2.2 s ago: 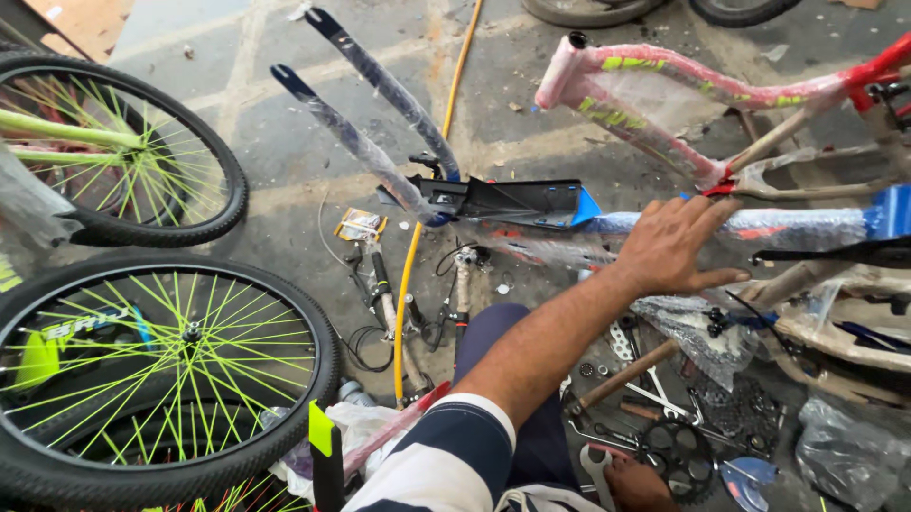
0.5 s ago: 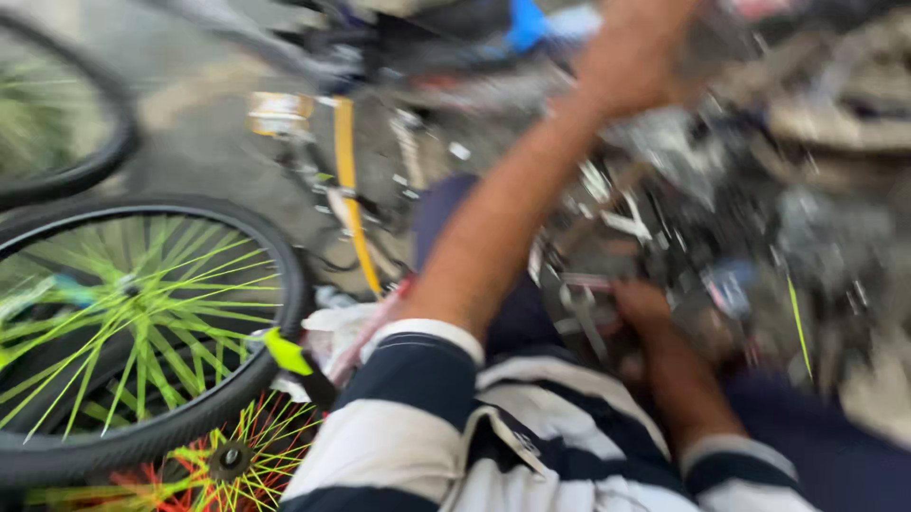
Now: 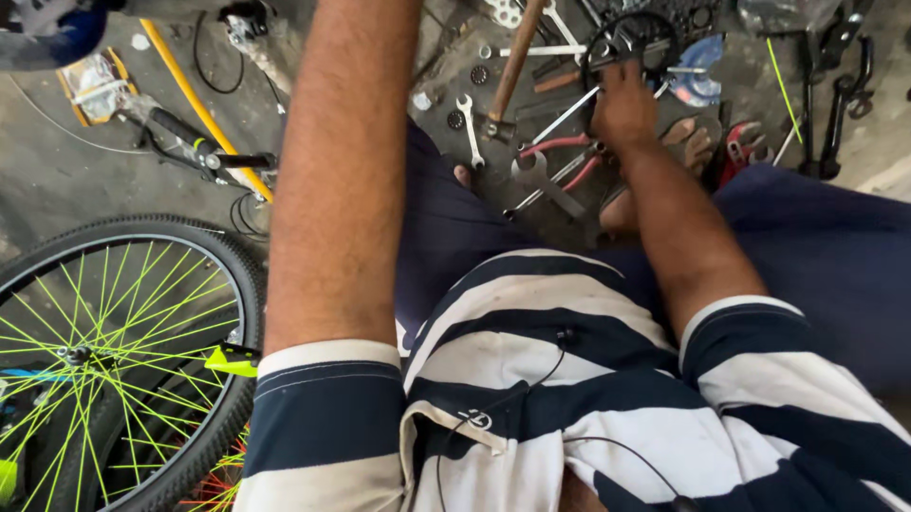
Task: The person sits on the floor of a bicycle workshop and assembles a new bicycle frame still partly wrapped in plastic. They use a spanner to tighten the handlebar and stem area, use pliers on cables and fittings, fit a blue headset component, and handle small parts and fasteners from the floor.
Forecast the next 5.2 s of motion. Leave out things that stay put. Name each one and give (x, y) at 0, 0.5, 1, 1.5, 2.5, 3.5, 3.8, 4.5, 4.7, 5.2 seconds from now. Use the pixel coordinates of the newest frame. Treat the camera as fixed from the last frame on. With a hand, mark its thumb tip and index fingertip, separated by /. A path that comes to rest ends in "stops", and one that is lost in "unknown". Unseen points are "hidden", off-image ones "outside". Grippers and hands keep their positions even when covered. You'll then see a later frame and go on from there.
red-handled pliers: (555, 165) (546, 128) (540, 132) (716, 13) hidden hidden hidden hidden hidden hidden
right hand: (600, 100)/(603, 75) (534, 124)/(527, 106) (573, 112)/(571, 102) (602, 101)/(638, 19) unknown

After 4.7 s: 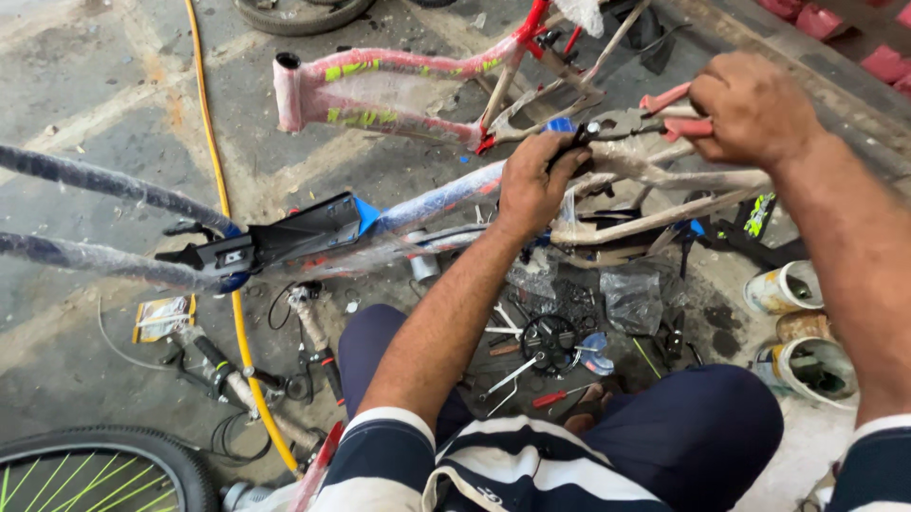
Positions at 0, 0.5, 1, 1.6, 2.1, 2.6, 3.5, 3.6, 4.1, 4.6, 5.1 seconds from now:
red-handled pliers: (652, 119) (660, 240) (541, 291) (537, 259) (544, 242) (535, 278) (524, 216) (508, 203) (510, 176) (472, 161) (489, 181)
left hand: (583, 154)/(577, 140) (476, 228)/(475, 219) (493, 217)/(508, 210) (492, 220)/(496, 207) (496, 221)/(499, 207) (504, 240)/(497, 223) (533, 266)/(493, 204) (507, 247)/(468, 205) (507, 221)/(502, 211) (507, 229)/(504, 216) (513, 231)/(504, 208)
right hand: (672, 124)/(698, 101) (632, 267)/(636, 256) (540, 328)/(541, 318) (530, 295)/(540, 266) (541, 256)/(558, 221) (528, 304)/(526, 288) (524, 180)/(555, 174) (515, 148)/(522, 154) (524, 118)/(509, 135) (442, 142)/(476, 160) (461, 171)/(475, 161)

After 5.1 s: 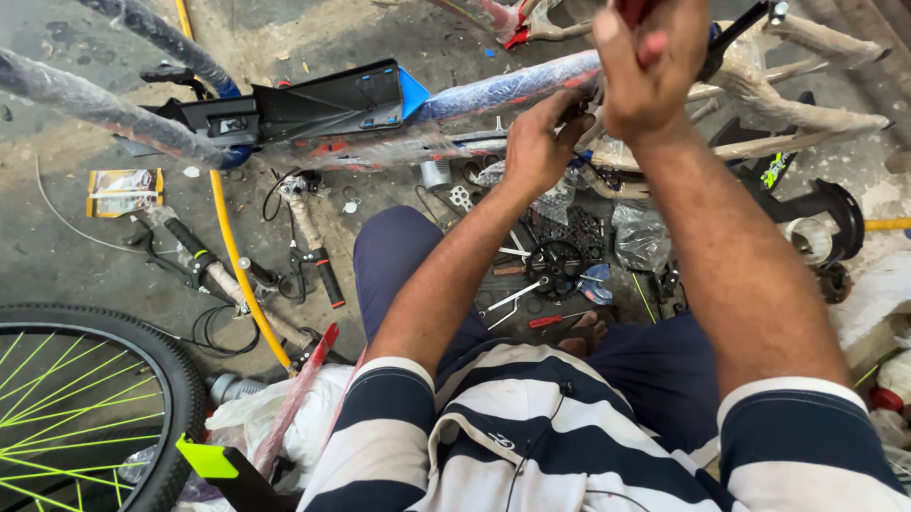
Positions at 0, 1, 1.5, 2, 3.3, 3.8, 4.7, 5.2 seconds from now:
red-handled pliers: (633, 36) (681, 58) (750, 100) (722, 65) (638, 226) (625, 241) (617, 250) (665, 224)
left hand: (589, 121)/(583, 93) (585, 125)/(575, 95) (563, 105)/(585, 112) (571, 108)/(588, 105) (536, 127)/(543, 118) (552, 110)/(559, 112) (547, 103)/(564, 115) (557, 204)/(563, 201)
right hand: (601, 16)/(623, 4) outside (811, 100)/(825, 27) (729, 81)/(743, 12) (682, 197)/(682, 192) (636, 230)/(638, 224) (624, 235)/(626, 230) (733, 225)/(733, 214)

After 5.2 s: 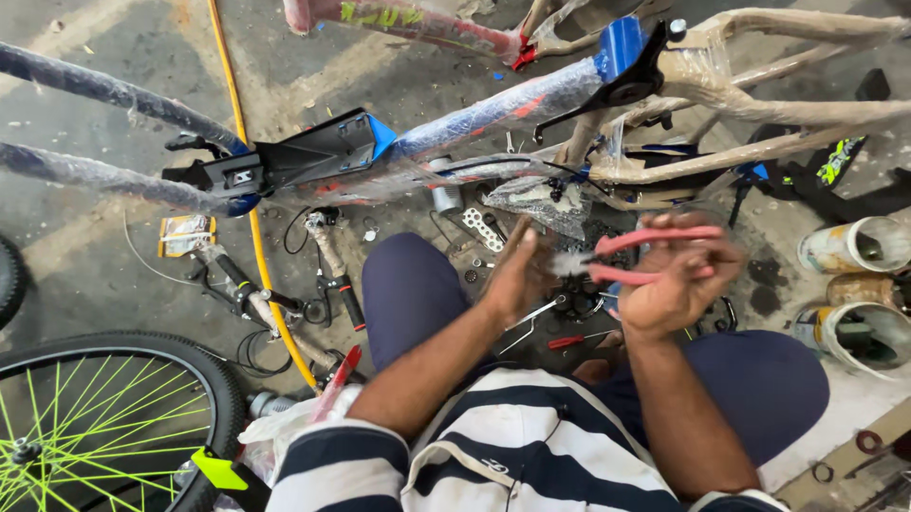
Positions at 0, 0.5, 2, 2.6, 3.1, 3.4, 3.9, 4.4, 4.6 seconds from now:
red-handled pliers: (619, 257) (529, 252) (531, 226) (539, 217) (531, 247) (527, 262) (521, 284) (527, 294) (529, 297)
left hand: (531, 235)/(545, 229) (519, 202)/(527, 185) (511, 150)/(520, 131) (517, 149)/(523, 133) (513, 98)/(530, 103) (510, 97)/(522, 101) (508, 103)/(525, 113) (505, 115)/(522, 140) (503, 115)/(516, 139)
right hand: (687, 257)/(693, 244) (539, 289)/(536, 267) (541, 250)/(523, 245) (544, 243)/(532, 251) (497, 207)/(502, 216) unknown

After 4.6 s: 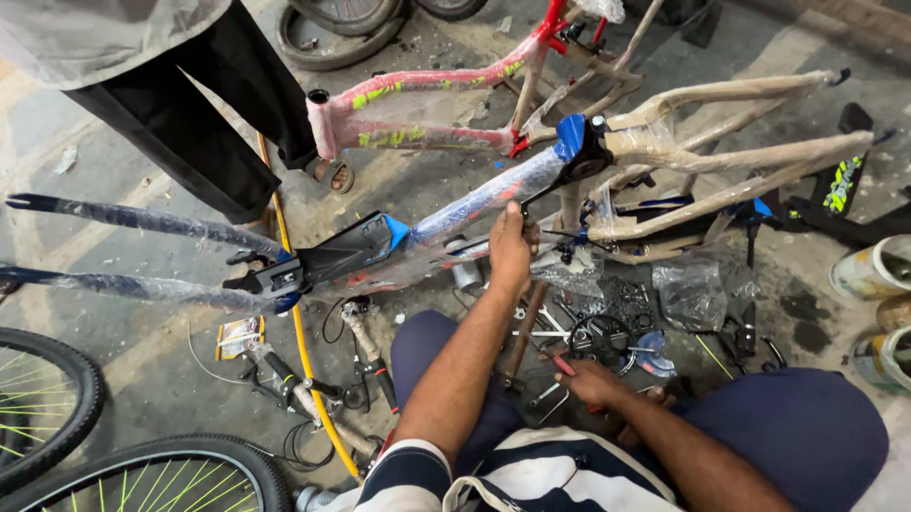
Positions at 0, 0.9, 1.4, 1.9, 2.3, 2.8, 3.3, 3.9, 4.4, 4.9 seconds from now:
red-handled pliers: (564, 366) (584, 411) stops
left hand: (509, 203)/(525, 220) (493, 163)/(476, 178) (491, 163)/(477, 178) (490, 164)/(478, 178) (491, 165)/(477, 179) (491, 165)/(476, 180) (475, 199)/(483, 210) (562, 340)/(556, 340) (552, 358)/(538, 354) (559, 358)/(547, 353)
right hand: (544, 374)/(554, 370) (591, 122)/(597, 110) (617, 130)/(585, 127) (598, 134)/(593, 122) (618, 140)/(589, 130) (610, 142)/(594, 132) (568, 223)/(554, 205) (600, 329)/(603, 313) (622, 321)/(626, 300) (625, 322)/(624, 297)

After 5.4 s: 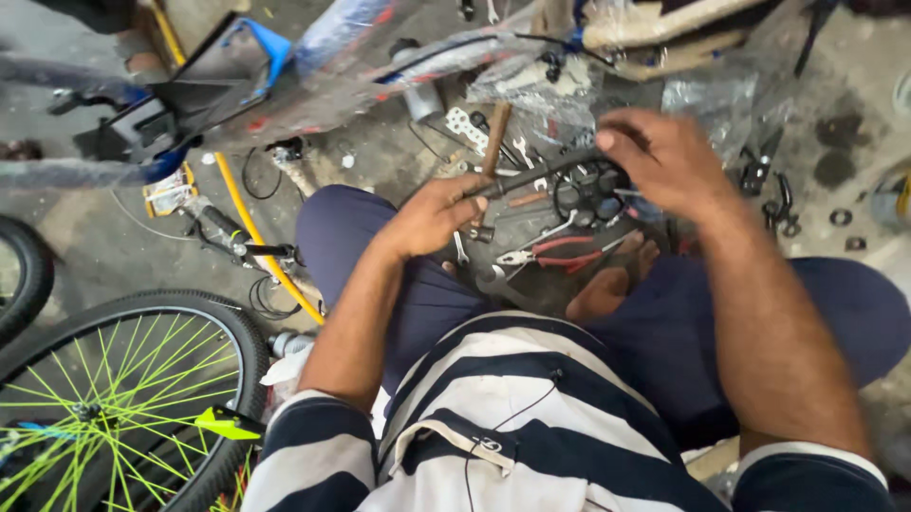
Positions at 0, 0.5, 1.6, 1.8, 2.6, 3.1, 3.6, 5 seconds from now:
dark steel crank axle: (538, 175) (526, 174) (553, 161) (553, 162) (553, 149) (546, 142) (561, 157) outside
left hand: (481, 205)/(490, 190) (490, 199)/(493, 165) (511, 182)/(513, 149) (501, 188)/(510, 152) (484, 180)/(509, 141) (494, 174)/(511, 135) (489, 198)/(509, 153) outside
right hand: (603, 143)/(602, 130) (599, 182)/(591, 150) (591, 176)/(594, 143) (601, 183)/(599, 147) (607, 169)/(606, 127) (627, 133)/(610, 117) (618, 165)/(612, 132) outside

